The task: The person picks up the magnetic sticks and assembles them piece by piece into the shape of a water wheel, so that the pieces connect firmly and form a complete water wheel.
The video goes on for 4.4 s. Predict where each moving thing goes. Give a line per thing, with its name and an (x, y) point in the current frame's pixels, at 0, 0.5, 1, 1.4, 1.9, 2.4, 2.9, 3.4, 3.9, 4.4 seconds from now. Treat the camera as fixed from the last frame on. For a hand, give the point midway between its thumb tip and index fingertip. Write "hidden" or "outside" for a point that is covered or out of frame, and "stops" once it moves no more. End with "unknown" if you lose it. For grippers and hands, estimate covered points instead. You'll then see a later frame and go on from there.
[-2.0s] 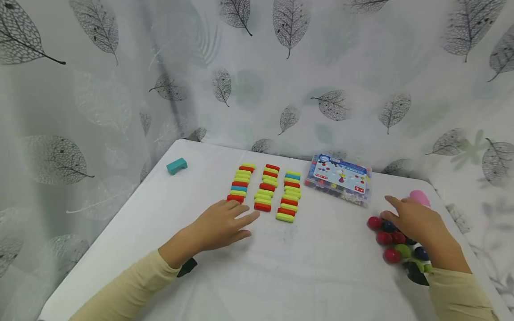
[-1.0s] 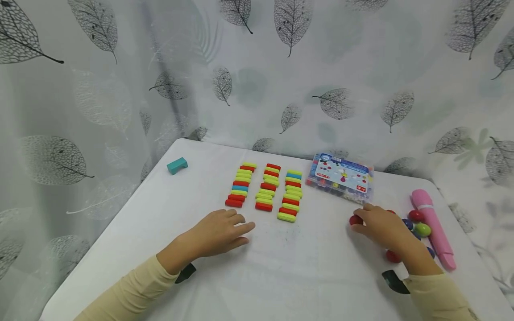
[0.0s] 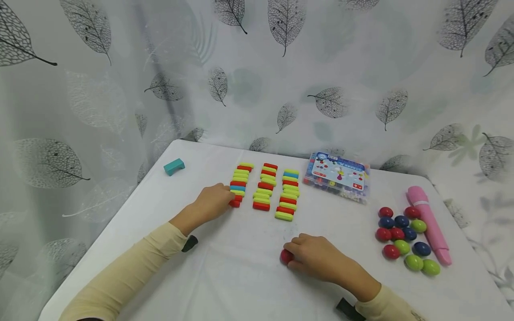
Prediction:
red magnetic ball: (287, 256) (286, 256) (285, 256) (286, 256) (285, 256) (273, 253) (271, 252) stops
red magnetic stick: (234, 204) (233, 206) (267, 244) (275, 252) (272, 252) (261, 249) (258, 248) stops
yellow magnetic stick: (284, 216) (284, 216) (284, 216) (284, 216) (284, 216) (280, 215) (280, 216) (283, 222) (286, 254) (284, 253)
left hand: (233, 207) (233, 209) (265, 248) (274, 255) (269, 256) (258, 253) (255, 252) stops
right hand: (289, 261) (289, 261) (289, 262) (290, 261) (294, 243) (288, 223) (285, 222) (288, 228) (290, 259) (288, 254)

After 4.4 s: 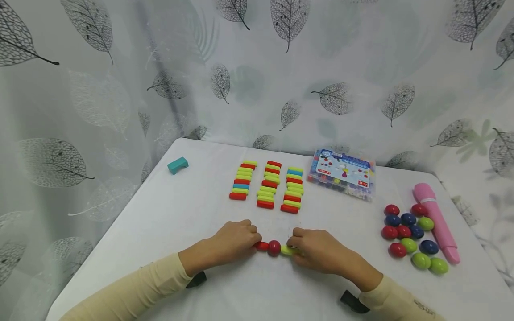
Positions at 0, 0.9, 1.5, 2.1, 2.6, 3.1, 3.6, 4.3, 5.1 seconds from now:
yellow magnetic stick: (288, 251) (291, 254) (291, 254) (292, 255) (286, 264) (281, 267) (280, 267) (281, 267) (286, 262)
red magnetic stick: (289, 209) (287, 209) (291, 219) (288, 242) (289, 250) (285, 254) (286, 254) (286, 254) (283, 249)
yellow magnetic stick: (292, 204) (292, 204) (292, 204) (292, 204) (292, 204) (290, 206) (285, 220) (275, 240) (275, 235)
right hand: (292, 253) (294, 216) (296, 226) (294, 245) (300, 213) (295, 212) (291, 222) (281, 239) (289, 255)

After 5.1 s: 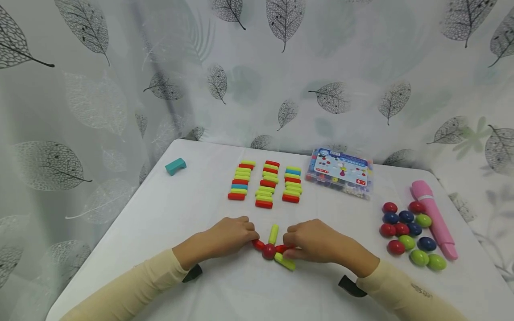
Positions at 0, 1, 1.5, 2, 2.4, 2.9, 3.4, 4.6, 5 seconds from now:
red magnetic stick: (259, 244) (255, 252) (259, 264) (261, 268) (264, 271) (266, 273) (267, 272) (276, 271) (277, 273)
yellow magnetic stick: (284, 261) (285, 254) (285, 250) (284, 248) (284, 243) (283, 242) (283, 241) (275, 235) (273, 238)
red magnetic stick: (281, 249) (282, 242) (277, 239) (274, 238) (270, 238) (267, 239) (268, 239) (262, 241) (262, 244)
yellow magnetic stick: (273, 235) (269, 239) (265, 245) (263, 247) (261, 251) (259, 252) (260, 252) (257, 257) (257, 261)
red magnetic stick: (291, 199) (291, 199) (291, 199) (291, 199) (291, 199) (288, 198) (295, 208) (286, 249) (286, 249)
left hand: (256, 246) (267, 241) (263, 244) (260, 247) (258, 251) (257, 255) (256, 255) (262, 242) (260, 246)
right hand: (288, 255) (290, 259) (290, 254) (291, 252) (294, 235) (294, 203) (300, 214) (293, 252) (291, 248)

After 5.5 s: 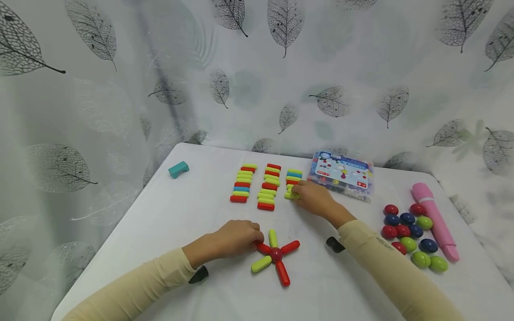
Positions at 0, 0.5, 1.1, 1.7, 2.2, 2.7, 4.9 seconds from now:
yellow magnetic stick: (291, 196) (297, 203) (292, 256) stops
red magnetic ball: (391, 210) (391, 210) (391, 210) (391, 210) (384, 203) (377, 197) (292, 229)
right hand: (295, 201) (301, 207) (298, 262) (323, 230) (395, 209) (365, 202) (391, 217)

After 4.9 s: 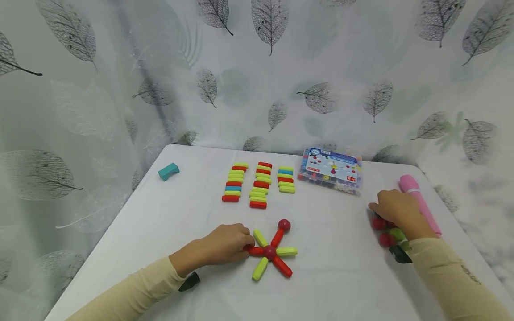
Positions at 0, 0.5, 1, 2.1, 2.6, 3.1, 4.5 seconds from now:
red magnetic stick: (283, 267) (283, 266) (284, 265) (284, 265) (283, 264) (283, 265) (287, 255)
yellow magnetic stick: (260, 238) (260, 239) (260, 239) (259, 239) (260, 241) (261, 242) (257, 250)
red magnetic stick: (256, 251) (257, 252) (256, 253) (256, 253) (253, 253) (252, 253) (255, 264)
yellow magnetic stick: (260, 268) (262, 270) (262, 270) (261, 270) (262, 270) (262, 270) (273, 273)
red magnetic stick: (277, 238) (277, 238) (276, 238) (275, 237) (275, 238) (275, 237) (266, 237)
yellow magnetic stick: (287, 251) (287, 251) (287, 250) (285, 247) (285, 248) (285, 247) (279, 240)
red magnetic ball: (284, 226) (283, 225) (281, 224) (281, 224) (281, 224) (281, 224) (263, 222)
dark blue magnetic ball: (376, 212) (346, 209) (306, 241) (300, 241) (299, 242) (299, 242) (286, 228)
dark blue magnetic ball: (395, 209) (395, 209) (395, 209) (395, 209) (393, 210) hidden (304, 256)
left hand: (252, 255) (253, 255) (253, 256) (252, 256) (260, 240) (262, 243) (256, 251)
right hand: (380, 210) (345, 206) (304, 237) (316, 221) (397, 209) unknown

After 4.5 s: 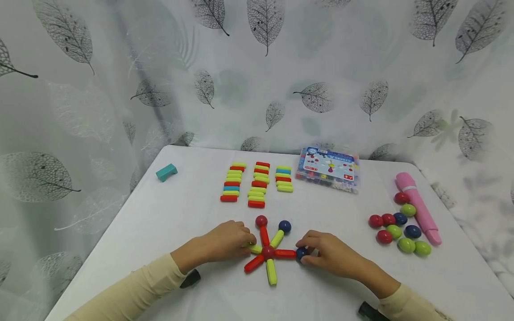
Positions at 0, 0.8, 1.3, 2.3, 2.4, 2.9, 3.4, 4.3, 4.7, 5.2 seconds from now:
red magnetic stick: (254, 263) (254, 265) (254, 266) (252, 266) (252, 266) (253, 267) (254, 265) (254, 265) (257, 269) (261, 272)
dark blue magnetic ball: (302, 254) (302, 255) (302, 255) (301, 255) (301, 255) (302, 255) (303, 254) (303, 254) (301, 245) (300, 243)
red magnetic ball: (375, 221) (375, 221) (374, 220) (373, 219) (373, 219) (373, 219) (376, 220) (372, 222) (368, 225) (353, 231)
left hand: (255, 251) (282, 253) stops
right hand: (300, 255) (362, 212) (372, 217) (370, 221) (370, 221) (369, 221) (371, 220) (370, 222) (365, 226) (350, 232)

